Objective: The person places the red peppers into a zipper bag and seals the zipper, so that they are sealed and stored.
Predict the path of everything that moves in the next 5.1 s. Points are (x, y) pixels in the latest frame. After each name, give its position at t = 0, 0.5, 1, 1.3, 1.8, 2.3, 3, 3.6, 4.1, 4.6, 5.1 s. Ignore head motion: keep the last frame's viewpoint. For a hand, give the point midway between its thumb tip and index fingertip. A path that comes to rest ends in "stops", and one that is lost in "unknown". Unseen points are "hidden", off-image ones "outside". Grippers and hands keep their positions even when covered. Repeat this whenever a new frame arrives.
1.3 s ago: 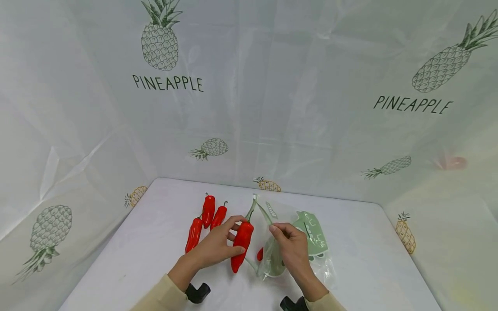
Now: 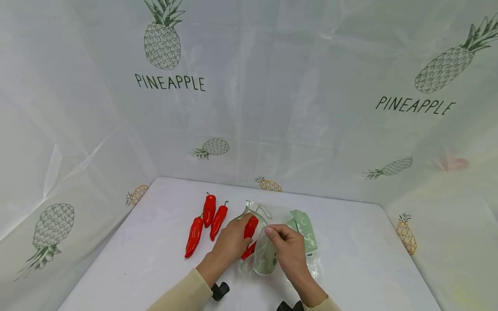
red pepper: (249, 232) (255, 238) (261, 240) stops
red pepper: (194, 236) (194, 236) (194, 236) (194, 236) (194, 236) (194, 236) (195, 234) (188, 233) (188, 232) (194, 225) (200, 223)
left hand: (254, 231) (258, 232) (255, 231) (252, 230) (214, 221) (192, 223) (203, 231) (192, 227) (189, 224) (193, 219) (199, 217)
right hand: (266, 232) (272, 227) (277, 226) (278, 227) stops

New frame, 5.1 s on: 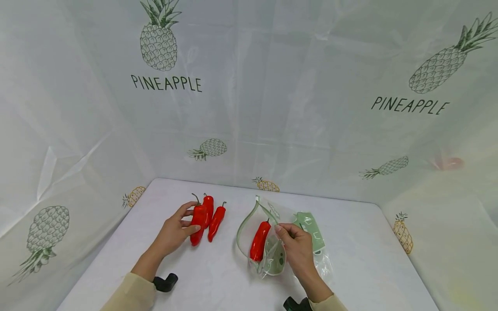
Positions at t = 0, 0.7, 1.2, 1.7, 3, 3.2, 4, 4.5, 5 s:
red pepper: (198, 224) (220, 233) (236, 244) (243, 250) (256, 241) (257, 241) (252, 247) stops
left hand: (196, 218) (222, 226) (242, 238) (254, 242) (264, 233) (264, 235) (219, 210) (208, 201) (201, 197)

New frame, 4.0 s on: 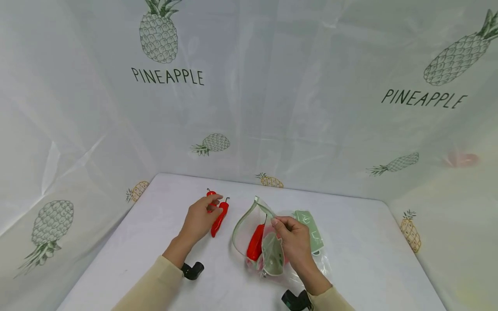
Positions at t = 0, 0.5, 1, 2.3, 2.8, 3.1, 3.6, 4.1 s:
red pepper: (211, 202) (211, 202) (211, 202) (206, 205) (200, 205) (197, 205) (202, 206) (207, 205)
left hand: (222, 206) (211, 197) (204, 193) (209, 196) (200, 194) (197, 194) (200, 199) (205, 197)

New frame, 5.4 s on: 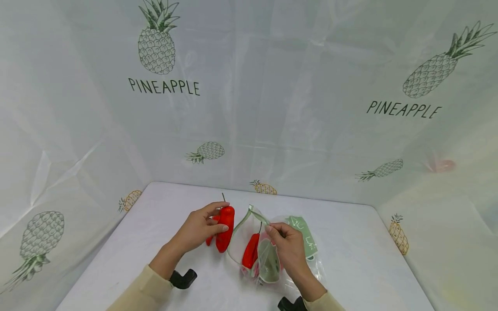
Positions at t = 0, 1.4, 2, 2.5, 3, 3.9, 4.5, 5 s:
red pepper: (225, 228) (242, 251) (245, 248) (250, 245) (254, 250) stops
left hand: (228, 219) (253, 242) (252, 239) (257, 229) (265, 234) (229, 208) (215, 203) (213, 211)

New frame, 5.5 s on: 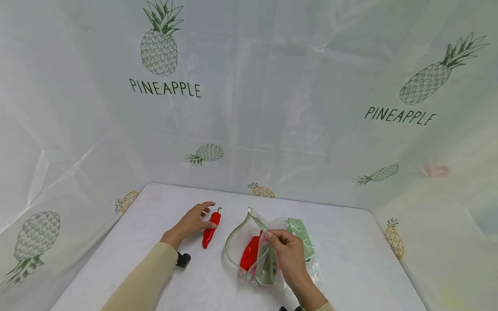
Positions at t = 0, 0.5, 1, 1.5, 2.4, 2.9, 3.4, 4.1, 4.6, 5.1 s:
red pepper: (211, 229) (213, 230) (209, 222) (212, 219) (215, 225) (220, 230) (224, 236) (228, 260) (237, 252) (248, 248)
left hand: (215, 218) (219, 222) (215, 216) (212, 214) (214, 219) (221, 223) (227, 228) (233, 253) (243, 244) (251, 239)

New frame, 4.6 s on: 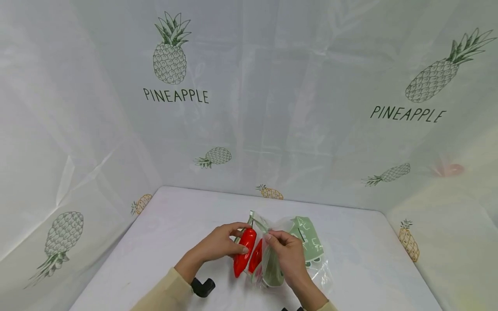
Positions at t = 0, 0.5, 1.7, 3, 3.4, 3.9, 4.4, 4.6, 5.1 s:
clear zipper bag with green print: (282, 249) (285, 249) (285, 249) (284, 251) (282, 250) (277, 244) (267, 230) stops
red pepper: (244, 251) (256, 247) (259, 250) (258, 259) (258, 251) (258, 250) (262, 248) stops
left hand: (251, 243) (259, 238) (251, 238) (256, 214) (251, 212) (239, 212) (222, 227) (221, 239) (222, 260)
right hand: (266, 238) (265, 240) (269, 238) (261, 253) (256, 272) (255, 287) (274, 267) (280, 264) (301, 250)

